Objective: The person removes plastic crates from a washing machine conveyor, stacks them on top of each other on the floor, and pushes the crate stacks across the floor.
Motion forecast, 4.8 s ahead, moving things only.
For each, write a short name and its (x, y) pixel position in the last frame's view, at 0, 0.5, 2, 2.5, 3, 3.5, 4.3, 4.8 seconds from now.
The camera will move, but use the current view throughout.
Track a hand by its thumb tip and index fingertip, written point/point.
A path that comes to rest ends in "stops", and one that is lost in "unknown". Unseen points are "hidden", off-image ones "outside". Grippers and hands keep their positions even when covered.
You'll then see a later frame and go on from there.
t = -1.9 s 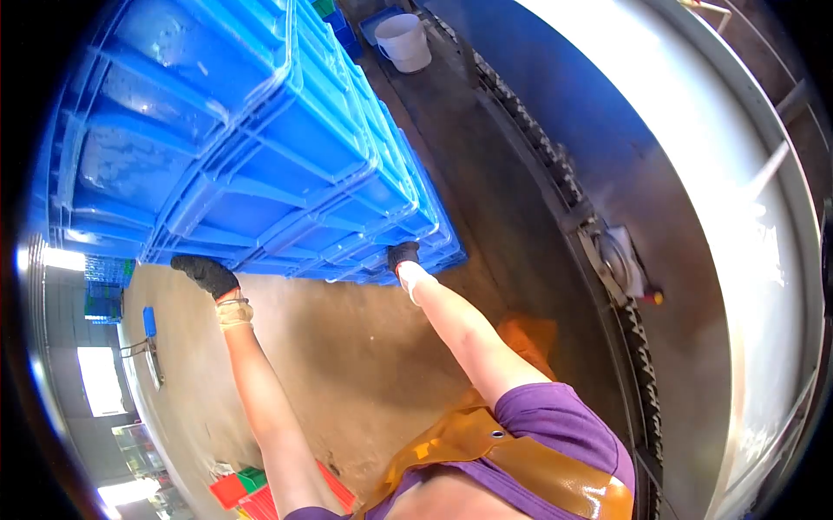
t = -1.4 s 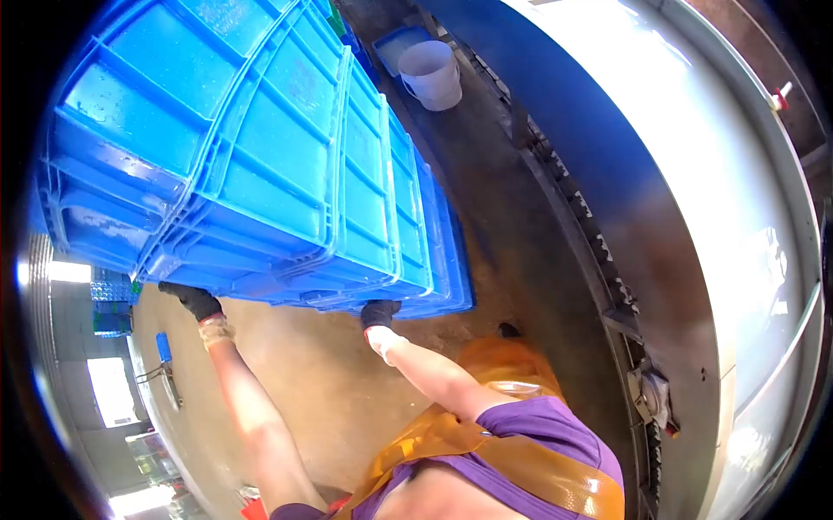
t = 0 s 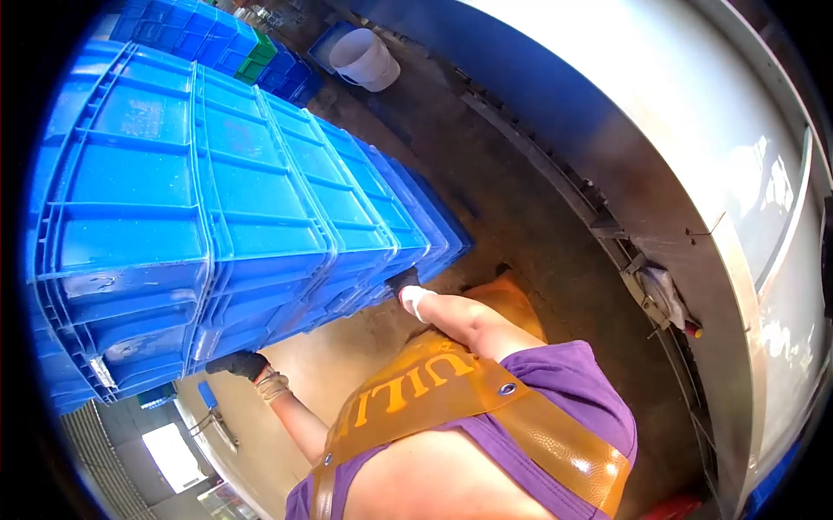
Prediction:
tall stack of blue crates: (254, 227) (244, 230) (283, 181) hidden hidden hidden hidden hidden
right hand: (381, 267)/(384, 256) (386, 259)/(389, 248) (408, 304)/(405, 296) (560, 468)/(560, 467) (501, 500)/(501, 492) outside outside unknown

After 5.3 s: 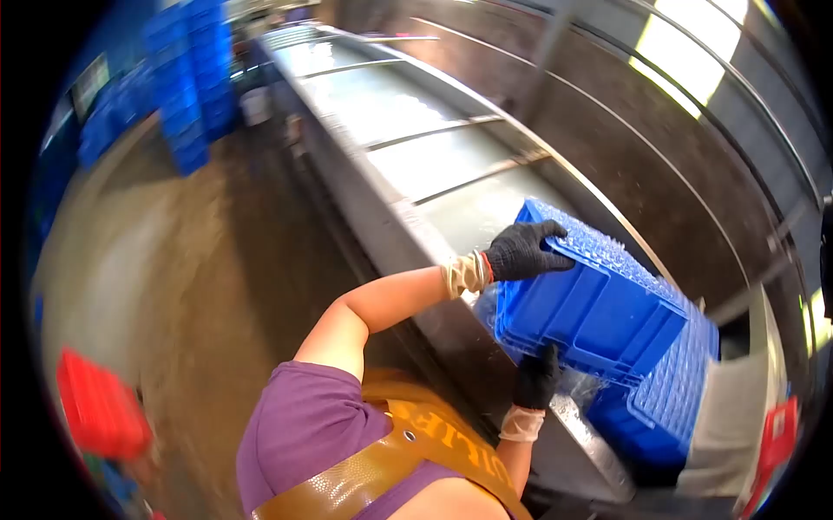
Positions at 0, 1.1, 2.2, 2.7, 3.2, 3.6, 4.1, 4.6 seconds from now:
blue plastic crate: (588, 296) (271, 360) (334, 451) stops
blue plastic crate: (664, 390) (633, 351) (692, 386) (699, 424) (525, 409) (306, 389) (275, 380) (276, 389)
blue plastic crate: hidden (709, 416) (709, 416) (709, 416) (709, 416) (653, 371) (646, 328) (709, 436)
left hand: (565, 264)/(560, 234) (287, 431)/(281, 424) (678, 336)/(679, 303) (608, 403)/(607, 364) (416, 415)/(376, 385) (299, 455)/(295, 440) (296, 429)/(300, 425) (301, 426)/(302, 425)
right hand: (552, 347)/(553, 329) (555, 363)/(573, 340) (616, 438)/(618, 431) (625, 447)/(642, 434) (535, 452)/(532, 421) (626, 382)/(641, 344) (632, 367)/(645, 333) (668, 347)/(675, 334)

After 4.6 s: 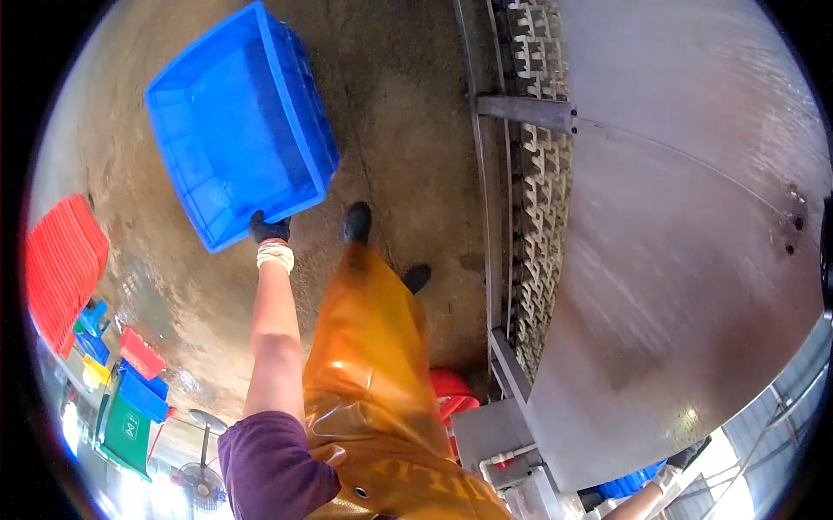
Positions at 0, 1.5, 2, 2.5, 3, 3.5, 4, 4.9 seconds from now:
blue plastic crate: (237, 127) (272, 149) stops
blue plastic crate: (634, 481) outside hidden hidden (168, 318) (202, 215) (175, 186) (168, 298)
blue plastic crate: (625, 453) (625, 453) (625, 453) (625, 453) (684, 389) (684, 411) (694, 403) (690, 472)
left hand: (258, 210)/(262, 200) outside/(718, 519) unknown
right hand: (699, 430)/(709, 422) (652, 491)/(662, 478) outside outside (679, 455)/(705, 446) (681, 457)/(703, 446) (686, 457)/(706, 446) outside/(622, 518)

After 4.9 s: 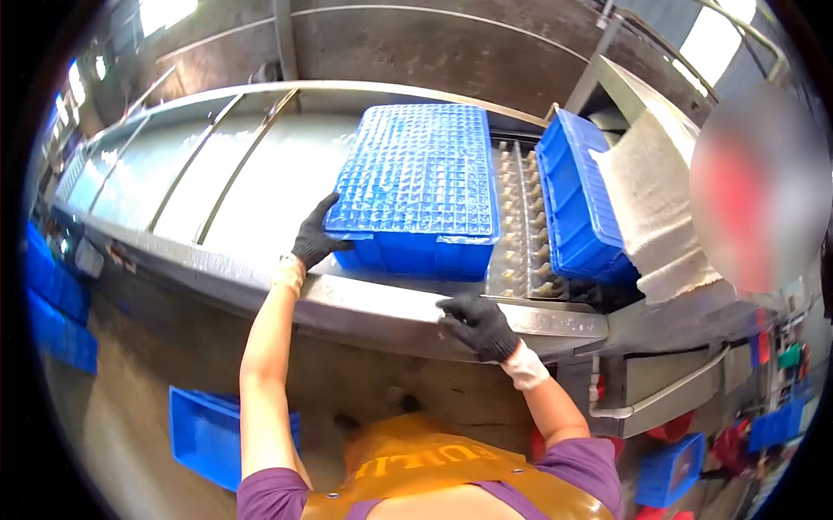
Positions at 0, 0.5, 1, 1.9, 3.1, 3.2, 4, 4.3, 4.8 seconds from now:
blue plastic crate: (416, 188) (500, 208) (188, 301) (193, 467) (173, 427) stops
blue plastic crate: (582, 195) (582, 195) (582, 195) (582, 195) (396, 197) (388, 197) (423, 217) (334, 225) (148, 317)
left hand: (356, 244)/(342, 194) (431, 232)/(408, 203) (265, 374)/(237, 364) (223, 478)/(231, 482) (218, 322)/(207, 310) (250, 275)/(232, 248) (375, 245)/(356, 222) (256, 296)/(246, 283) (180, 364)/(164, 361)
right hand: (439, 325)/(436, 296) (464, 301)/(467, 281) (303, 362)/(287, 330) (285, 356)/(269, 338) (408, 287)/(415, 276) (416, 274)/(421, 266) (413, 291)/(418, 275) (332, 313)/(342, 275) (213, 378)/(191, 360)

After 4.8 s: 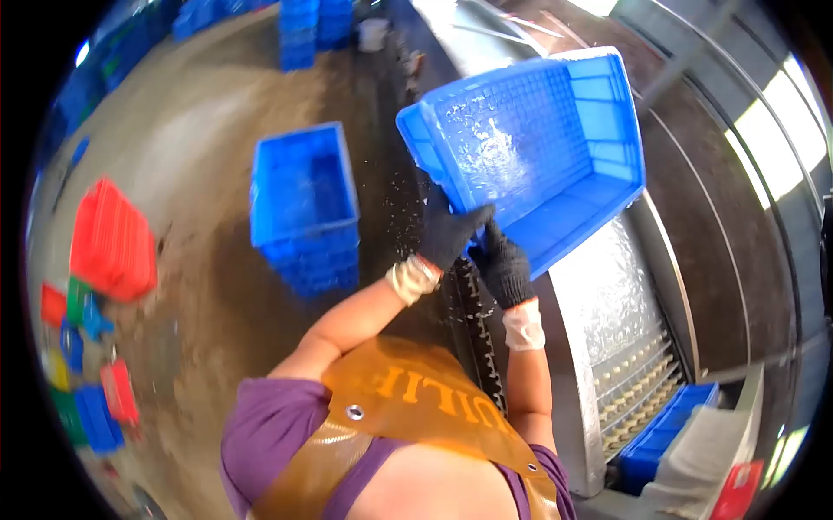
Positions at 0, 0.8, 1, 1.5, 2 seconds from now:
blue plastic crate: (527, 162) (293, 175) (291, 170) (331, 141) (331, 141)
blue plastic crate: (661, 435) (661, 435) (661, 435) (661, 435) (629, 285)
left hand: (482, 212)/(464, 185) (297, 201)/(292, 205) (297, 210)/(287, 200) (571, 222)/(584, 188) (611, 259)/(623, 234)
right hand: (474, 254)/(484, 223) (543, 294)/(575, 283) (542, 292)/(575, 282) (559, 291)/(579, 286) (568, 292)/(590, 291)

